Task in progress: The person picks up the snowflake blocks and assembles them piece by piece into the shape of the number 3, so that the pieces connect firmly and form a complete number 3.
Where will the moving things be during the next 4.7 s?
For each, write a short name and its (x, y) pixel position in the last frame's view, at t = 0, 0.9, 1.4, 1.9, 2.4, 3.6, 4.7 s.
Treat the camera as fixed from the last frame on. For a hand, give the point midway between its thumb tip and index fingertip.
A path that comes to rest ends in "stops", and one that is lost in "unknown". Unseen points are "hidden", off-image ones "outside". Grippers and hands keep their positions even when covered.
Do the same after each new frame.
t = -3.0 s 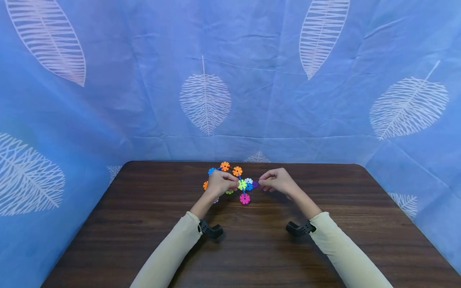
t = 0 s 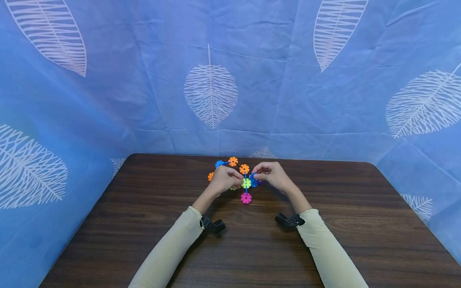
dark blue snowflake block: (252, 177) (249, 176) (248, 176) (248, 176) (247, 177) (247, 181) (245, 182)

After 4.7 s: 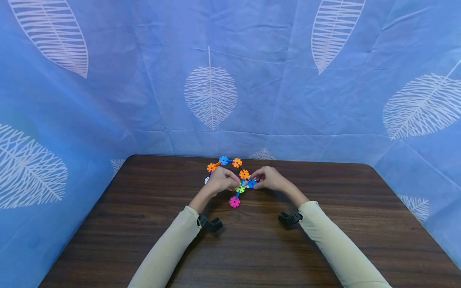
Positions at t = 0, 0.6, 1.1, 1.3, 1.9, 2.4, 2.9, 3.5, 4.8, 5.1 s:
light blue snowflake block: (251, 184) (253, 185) (253, 181) (253, 179) (253, 175) (253, 173) (251, 175) stops
right hand: (257, 183) (258, 185) (259, 178) (258, 177) (259, 172) (259, 171) (257, 172) stops

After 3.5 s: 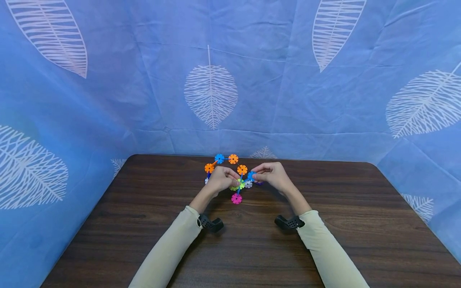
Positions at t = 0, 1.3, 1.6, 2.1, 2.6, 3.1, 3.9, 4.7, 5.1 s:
multicolored snowflake block assembly: (242, 170) (242, 170) (242, 170) (241, 168) (241, 167) (240, 169) (230, 182) (228, 184) (226, 184)
light blue snowflake block: (251, 176) (251, 176) (251, 176) (251, 174) (251, 173) (250, 172) (242, 181) stops
right hand: (257, 173) (257, 173) (256, 173) (257, 171) (257, 170) (257, 169) (250, 177) (247, 177) (255, 171)

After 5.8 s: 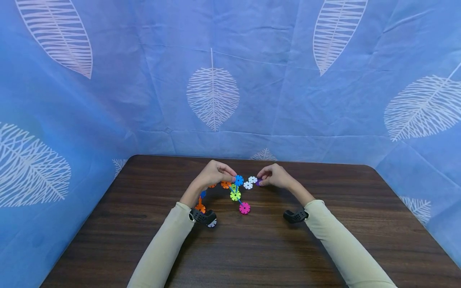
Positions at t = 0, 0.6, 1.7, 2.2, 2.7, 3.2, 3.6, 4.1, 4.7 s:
purple snowflake block: (259, 182) (259, 182) (252, 171) (248, 173) (244, 175) stops
right hand: (264, 181) (264, 183) (258, 170) (254, 172) (250, 174) stops

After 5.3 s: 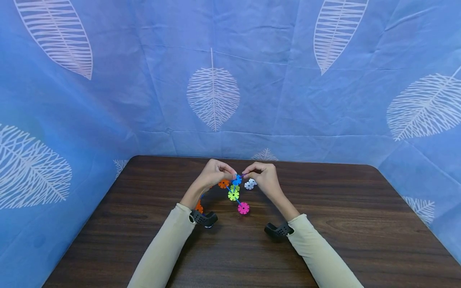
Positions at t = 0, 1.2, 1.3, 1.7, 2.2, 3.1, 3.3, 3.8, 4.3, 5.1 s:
white snowflake block: (252, 182) (252, 182) (252, 182) (252, 182) (252, 182) (254, 182) (254, 183) (252, 176) (251, 173) (249, 174)
right hand: (249, 173) (248, 175) (249, 176) (256, 175) (258, 179) (258, 182) (259, 182) (257, 174) (257, 170) (254, 171)

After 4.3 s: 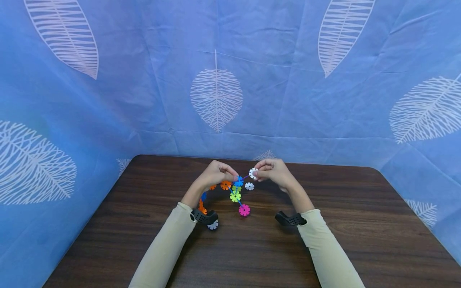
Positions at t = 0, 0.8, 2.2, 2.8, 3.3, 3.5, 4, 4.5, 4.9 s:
white snowflake block: (254, 174) (251, 174) (247, 174) (248, 176) (247, 176) (246, 175) stops
right hand: (259, 171) (256, 172) (254, 172) (254, 174) (253, 174) (253, 172) (252, 172) (256, 178) (256, 184)

